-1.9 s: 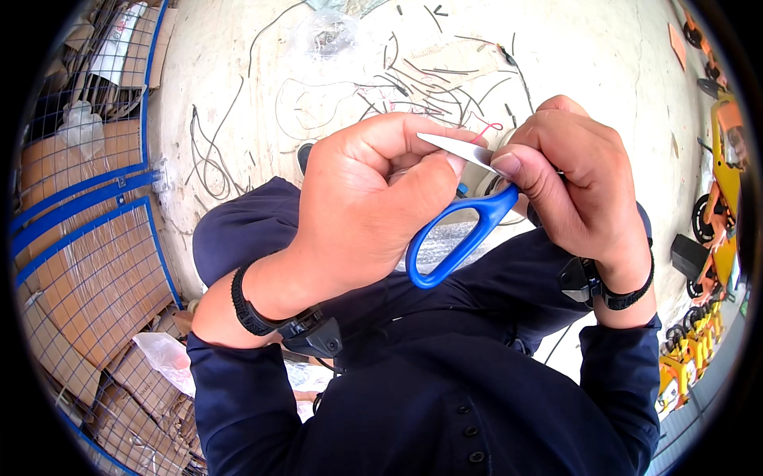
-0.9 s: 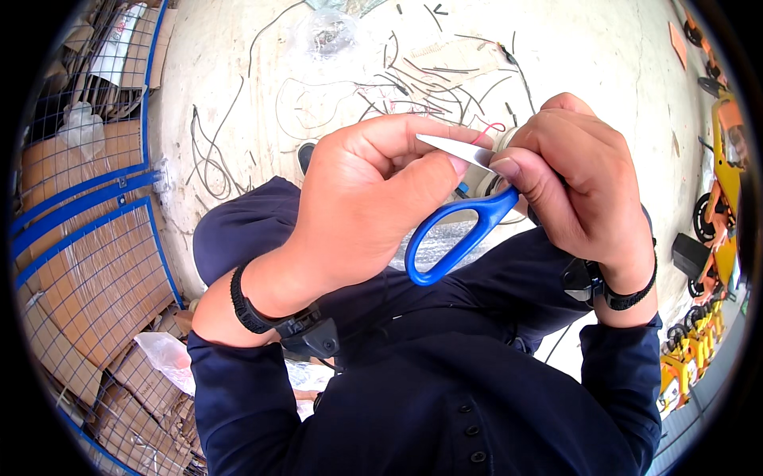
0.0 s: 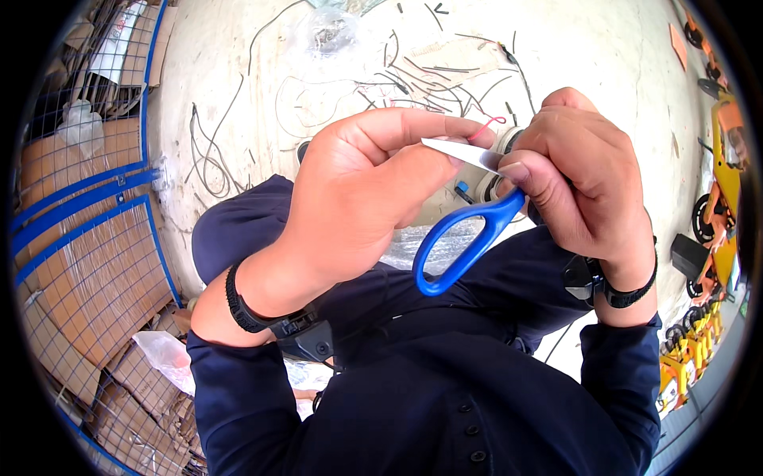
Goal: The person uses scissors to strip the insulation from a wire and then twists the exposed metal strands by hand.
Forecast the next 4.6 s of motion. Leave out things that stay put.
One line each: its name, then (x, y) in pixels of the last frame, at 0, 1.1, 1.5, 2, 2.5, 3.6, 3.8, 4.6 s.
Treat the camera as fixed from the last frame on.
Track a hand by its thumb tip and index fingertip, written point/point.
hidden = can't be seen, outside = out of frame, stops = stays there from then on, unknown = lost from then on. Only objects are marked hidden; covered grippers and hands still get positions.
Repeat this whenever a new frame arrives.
blue-handled scissors: (505, 182) (505, 180) (519, 175) (509, 187) (504, 64) (472, 151) stops
thin wire with red and white leads: (483, 129) (487, 136) (479, 142) (483, 131) (465, 121) (464, 130) (464, 154) (483, 154)
left hand: (444, 156)/(474, 140) (456, 167)/(476, 147) (447, 162)/(465, 146) (441, 161)/(476, 135) (450, 144)/(460, 130) (429, 155)/(455, 137) (425, 164)/(454, 145) (454, 144)/(459, 159)
right hand: (515, 165)/(523, 167) (510, 166)/(520, 165) (524, 136)/(537, 140) (514, 170)/(527, 172) (501, 81)/(510, 59) (464, 42)/(457, 48) (488, 37)/(441, 95) (504, 149)/(505, 123)

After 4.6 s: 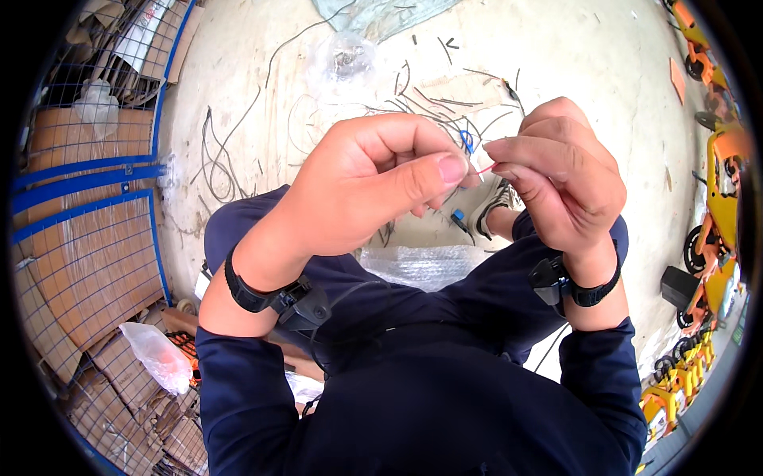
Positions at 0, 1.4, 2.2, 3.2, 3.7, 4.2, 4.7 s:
thin wire with red and white leads: (480, 171) (463, 136) (465, 138) (476, 151) (469, 126) (464, 133) (469, 141)
left hand: (459, 161)/(461, 175) (453, 137)/(457, 138) (453, 159)/(457, 149) (463, 151)/(467, 147) (454, 151)/(461, 134) (455, 163)/(465, 146) (452, 157)/(456, 129)
right hand: (497, 169)/(498, 147) (481, 152)/(478, 133) (477, 150)/(482, 140) (504, 122)/(501, 124) (475, 146)/(452, 121) (478, 134)/(452, 126) (482, 149)/(467, 140)

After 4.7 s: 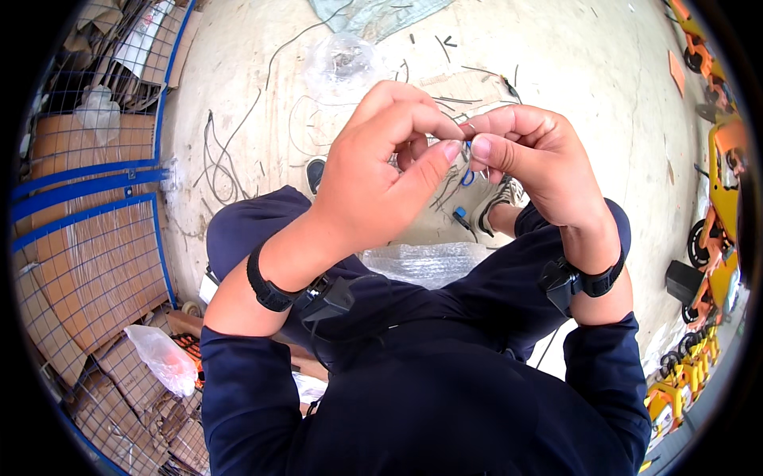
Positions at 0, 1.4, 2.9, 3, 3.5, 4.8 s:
thin wire with red and white leads: (464, 134) (454, 129) (458, 153) (459, 147) (454, 154) (463, 145)
left hand: (447, 151)/(451, 123) (444, 137)/(444, 128) (438, 150)/(427, 160) (448, 157)/(435, 160) (440, 163)/(432, 164) (446, 147)/(449, 136)
right hand: (477, 143)/(463, 134) (469, 149)/(467, 130) (474, 170)/(466, 161) (469, 165)/(464, 160) (464, 167)/(458, 175) (477, 165)/(463, 167)

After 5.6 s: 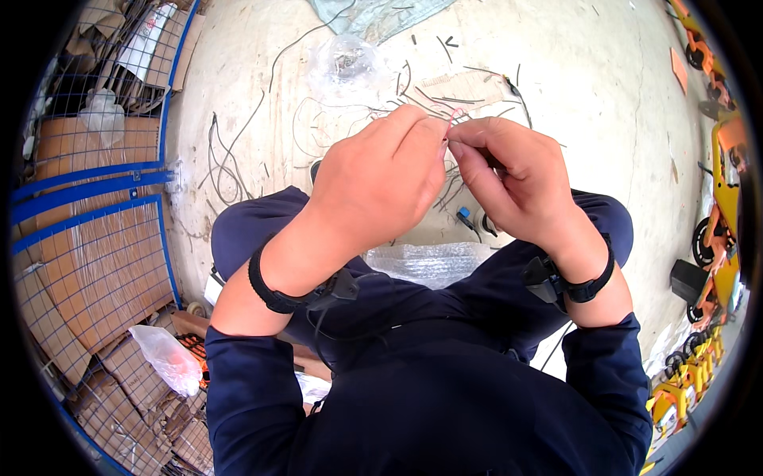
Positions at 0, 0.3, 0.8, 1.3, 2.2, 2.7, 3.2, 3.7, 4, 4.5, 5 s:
thin wire with red and white leads: (449, 126) (448, 132) (440, 164) (443, 169) (453, 159) (443, 158) (448, 174) (452, 158) (455, 173) (445, 161) (445, 174)
left hand: (430, 147)/(440, 130) (421, 158)/(431, 145) (414, 165)/(423, 160) (415, 169)/(421, 172) (445, 160)/(433, 161) (431, 158)/(421, 167) (430, 160)/(434, 188) (424, 141)/(433, 177) (439, 158)/(432, 182) (453, 168)/(423, 175) (438, 164)/(422, 182)
right hand: (465, 154)/(456, 140) (462, 160)/(454, 148) (461, 172)/(446, 166) (462, 178)/(449, 174) (462, 172)/(458, 167) (460, 171)/(446, 169) (475, 175)/(449, 187) (489, 158)/(456, 178) (469, 166)/(453, 184) (460, 172)/(452, 173) (463, 179)/(453, 187)

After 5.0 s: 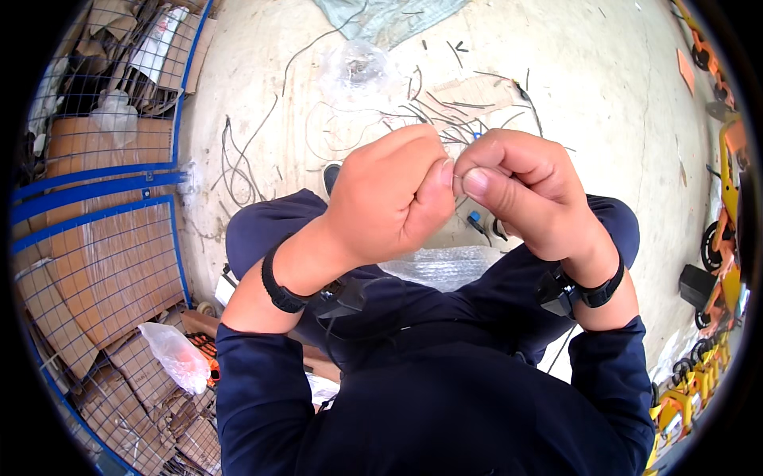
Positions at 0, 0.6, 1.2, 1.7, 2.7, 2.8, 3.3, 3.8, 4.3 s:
thin wire with red and white leads: (457, 176) (469, 171) (471, 169) (471, 166) (464, 162) (462, 160) (460, 159) (452, 151) (451, 149)
left hand: (450, 167)/(435, 184) (442, 150)/(452, 176) (455, 174)/(463, 153) (438, 169)/(458, 150) (436, 161)/(455, 147) (433, 159)/(455, 145) (434, 160)/(454, 143) (431, 153)/(442, 140) (432, 148)/(437, 139)
right hand: (473, 181)/(464, 189) (498, 177)/(474, 191) (487, 180)/(480, 178) (493, 174)/(479, 178) (478, 178)/(465, 171) (476, 172)/(464, 163) (472, 172)/(461, 163) (461, 169)/(453, 159) (467, 163)/(465, 151)

